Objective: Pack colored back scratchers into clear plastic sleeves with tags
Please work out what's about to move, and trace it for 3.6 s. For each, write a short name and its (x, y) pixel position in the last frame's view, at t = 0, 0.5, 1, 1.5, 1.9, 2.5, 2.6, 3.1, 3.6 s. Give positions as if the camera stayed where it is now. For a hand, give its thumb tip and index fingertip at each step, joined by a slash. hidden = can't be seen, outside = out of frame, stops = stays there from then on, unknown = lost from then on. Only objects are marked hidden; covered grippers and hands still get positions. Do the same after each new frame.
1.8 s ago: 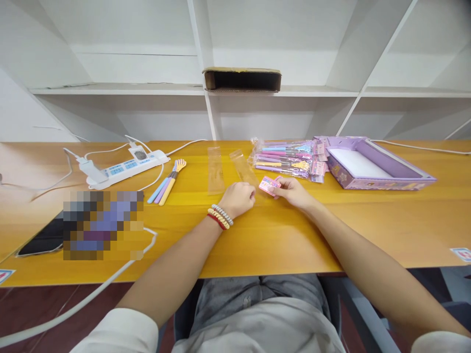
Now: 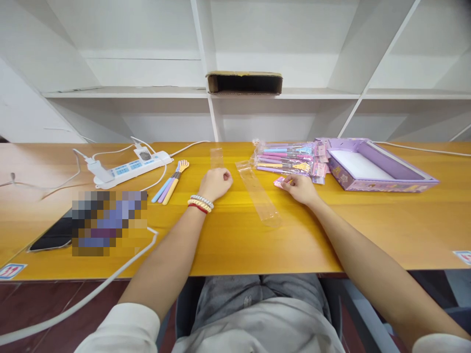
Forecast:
yellow back scratcher: (174, 182) (174, 182) (174, 183) (182, 181) (190, 174) (259, 180) (261, 179) (267, 165) (276, 166)
left hand: (230, 179)/(231, 180) (222, 176)/(224, 176) (201, 175)/(189, 170) (195, 181)/(184, 174) (196, 177)/(192, 175) (259, 184)/(250, 185) (257, 183)/(246, 185) (197, 160)/(195, 176) (166, 157)/(169, 172)
right hand: (281, 183)/(285, 185) (279, 183)/(284, 186) (279, 183)/(284, 186) (279, 184)/(284, 187) (279, 185)/(283, 188) (286, 171)/(284, 183) (287, 170)/(285, 182) (351, 149)/(348, 165) (394, 161)/(384, 164)

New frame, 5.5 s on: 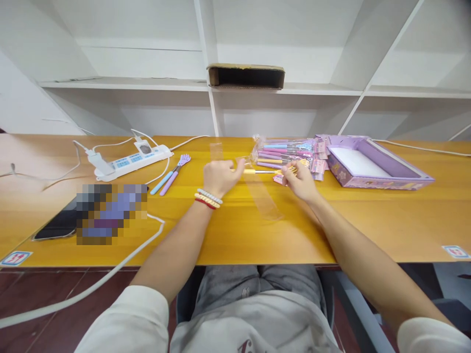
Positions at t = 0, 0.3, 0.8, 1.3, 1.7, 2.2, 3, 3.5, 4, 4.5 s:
clear plastic sleeve: (259, 191) (259, 191) (259, 191) (259, 191) (259, 191) (260, 187) (254, 185) (255, 177) (256, 169) (249, 172)
yellow back scratcher: (263, 172) (265, 176) (269, 161) (264, 161) (277, 171) (296, 167) (285, 189) (282, 184) (281, 179) (279, 180)
left hand: (239, 161)/(229, 174) (260, 174)/(245, 183) (169, 152)/(169, 166) (227, 156)/(225, 169) (259, 174)/(253, 182) (269, 198)/(266, 185) (270, 204)/(264, 201) (268, 191)/(263, 194) (270, 185)/(263, 189) (273, 194)/(275, 175)
right hand: (287, 168)/(289, 169) (287, 167)/(289, 169) (382, 154)/(380, 154) (324, 154)/(326, 156) (291, 164)/(293, 160) (296, 160)/(293, 170) (271, 193)/(281, 198) (273, 194)/(279, 189) (273, 181)/(273, 175) (271, 185)/(271, 179)

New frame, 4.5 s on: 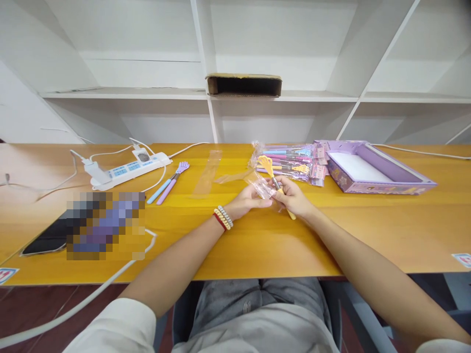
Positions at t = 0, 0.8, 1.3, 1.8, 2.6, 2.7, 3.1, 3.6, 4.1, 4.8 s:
clear plastic sleeve: (248, 180) (233, 177) (234, 179) (235, 182) (229, 177) (228, 176) (225, 177) (225, 179) (232, 180) (237, 177)
yellow back scratcher: (279, 187) (285, 189) (287, 190) (275, 191) (259, 185) (258, 184) (254, 186) (250, 183) (247, 181) (241, 177)
left hand: (274, 203)/(275, 182) (256, 189)/(251, 173) (254, 189)/(252, 170) (262, 187)/(261, 176) (251, 179)/(252, 177) (251, 178)/(255, 178) (260, 189)/(261, 188) (245, 174)/(246, 177) (258, 185)/(260, 190) (262, 190)/(264, 194)
right hand: (271, 192)/(271, 186) (281, 194)/(291, 197) (283, 194)/(294, 198) (274, 200)/(285, 202) (277, 202)/(282, 204) (276, 202)/(282, 205) (276, 201)/(279, 203) (277, 197)/(275, 184) (279, 197)/(280, 188) (268, 207)/(271, 199)

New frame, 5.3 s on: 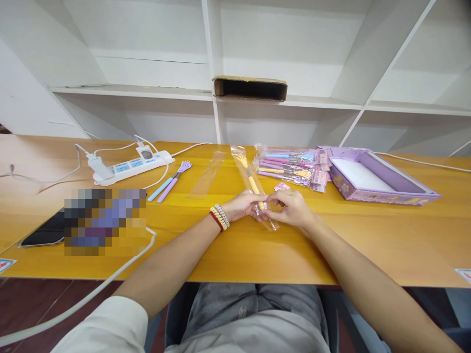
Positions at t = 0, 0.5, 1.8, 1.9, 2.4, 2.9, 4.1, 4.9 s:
clear plastic sleeve: (252, 184) (251, 181) (255, 195) (254, 195) (253, 196) (249, 192) (250, 192) (254, 188)
yellow back scratcher: (250, 179) (251, 177) (252, 193) (252, 192) (251, 192) (245, 187) (250, 193) (257, 189)
left hand: (268, 197)/(269, 206) (272, 204)/(271, 208) (254, 200)/(264, 199) (253, 199)/(263, 198) (253, 199)/(262, 198) (249, 194)/(256, 193) (262, 209)/(266, 204) (271, 198)/(263, 211)
right hand: (266, 211)/(269, 203) (265, 214)/(260, 187) (270, 215)/(261, 201) (271, 215)/(264, 204) (281, 229)/(273, 215) (270, 217)/(269, 215) (272, 202)/(276, 204) (273, 191)/(277, 193)

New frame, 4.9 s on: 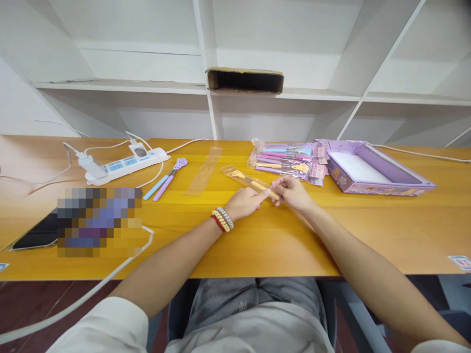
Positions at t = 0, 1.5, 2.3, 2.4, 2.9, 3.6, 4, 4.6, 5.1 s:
clear plastic sleeve: (252, 183) (236, 169) (235, 167) (234, 166) (249, 165) (257, 160) (258, 159) (264, 159) (272, 169)
yellow back scratcher: (255, 184) (242, 172) (242, 171) (241, 170) (254, 171) (260, 167) (261, 168) (266, 166) (271, 173)
left hand: (269, 193)/(261, 206) (269, 189)/(263, 181) (274, 193)/(266, 186) (274, 195)/(264, 186) (269, 203)/(266, 186) (270, 200)/(268, 189) (270, 201)/(268, 196) (270, 202)/(271, 197) (268, 194)/(268, 205)
right hand: (271, 186)/(275, 187) (275, 183)/(273, 180) (273, 184)/(276, 188) (272, 185)/(275, 189) (269, 196)/(270, 200) (272, 197)/(274, 201) (271, 196)/(273, 201) (266, 201)/(270, 210) (270, 194)/(268, 212)

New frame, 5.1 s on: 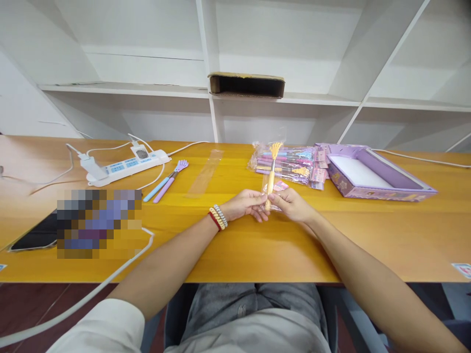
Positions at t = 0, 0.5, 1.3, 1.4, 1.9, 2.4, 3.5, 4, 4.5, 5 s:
clear plastic sleeve: (272, 173) (265, 176) (262, 180) (258, 182) (255, 196) (254, 201) (264, 217) stops
yellow back scratcher: (272, 176) (266, 179) (262, 181) (259, 183) (255, 196) (254, 204) (264, 219) stops
left hand: (269, 198)/(268, 208) (272, 202)/(261, 212) (271, 201)/(264, 214) (271, 202)/(264, 214) (267, 205)/(260, 199) (269, 228)/(269, 211) (275, 243)/(279, 233) (276, 249)/(280, 233) (274, 257)/(281, 231) (283, 276)/(275, 251)
right hand: (270, 198)/(268, 216) (269, 196)/(276, 214) (271, 192)/(275, 210) (270, 194)/(274, 209) (263, 208)/(272, 216) (267, 208)/(277, 214) (280, 191)/(281, 191) stops

